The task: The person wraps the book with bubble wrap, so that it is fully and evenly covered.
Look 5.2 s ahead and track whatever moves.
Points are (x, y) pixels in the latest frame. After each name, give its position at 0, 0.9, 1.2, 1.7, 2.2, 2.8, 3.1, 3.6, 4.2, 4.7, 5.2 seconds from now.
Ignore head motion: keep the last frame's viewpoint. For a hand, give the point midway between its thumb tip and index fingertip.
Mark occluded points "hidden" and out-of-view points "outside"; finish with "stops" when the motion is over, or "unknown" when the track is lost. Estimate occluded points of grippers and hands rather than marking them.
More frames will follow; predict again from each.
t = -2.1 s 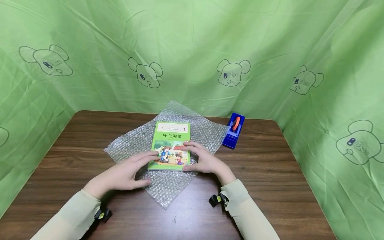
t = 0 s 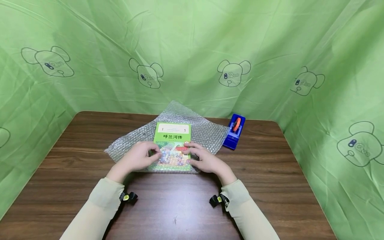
left hand: (159, 157) (160, 154) (162, 156) (164, 160) (163, 160) (163, 159) (163, 160) (163, 159) (157, 141) (153, 115) (155, 114)

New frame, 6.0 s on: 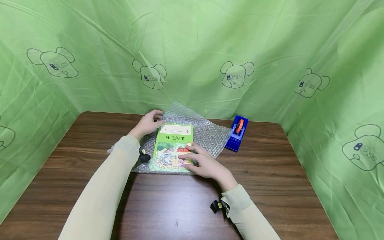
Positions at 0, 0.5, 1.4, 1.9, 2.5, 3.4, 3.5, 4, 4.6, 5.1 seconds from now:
left hand: (162, 117) (168, 115) (171, 127) (171, 136) (170, 140) (177, 145) (176, 146) (174, 150) stops

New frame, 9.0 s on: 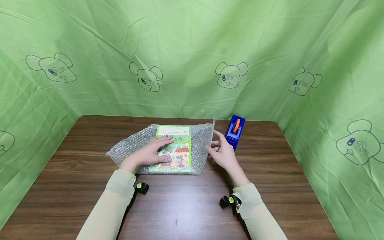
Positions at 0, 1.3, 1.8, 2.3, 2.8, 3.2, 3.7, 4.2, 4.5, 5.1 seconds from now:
right hand: (209, 139) (204, 139) (201, 137) (193, 136) (190, 135) (187, 136) (181, 138) (185, 133) (182, 134) (178, 136)

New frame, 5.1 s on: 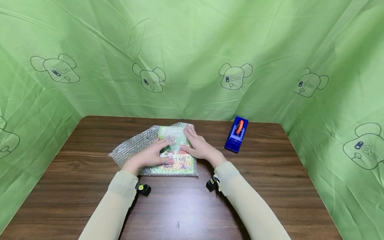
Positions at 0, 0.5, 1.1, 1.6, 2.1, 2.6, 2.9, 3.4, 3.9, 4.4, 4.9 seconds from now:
left hand: (173, 153) (172, 150) (170, 148) (172, 153) (171, 155) (172, 153) (172, 153) (171, 152) (169, 151) (130, 141) (117, 143)
right hand: (181, 138) (179, 141) (178, 142) (178, 145) (181, 152) (182, 150) (182, 151) stops

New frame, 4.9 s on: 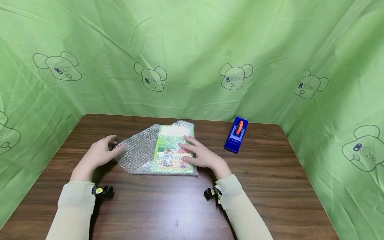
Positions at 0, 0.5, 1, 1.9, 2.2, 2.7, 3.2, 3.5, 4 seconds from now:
clear bubble wrap sheet: (164, 149) (164, 149) (164, 149) (173, 149) stops
left hand: (117, 141) (119, 151) (124, 144) (158, 134) (172, 139) (178, 146) (183, 154) (179, 156) (178, 155)

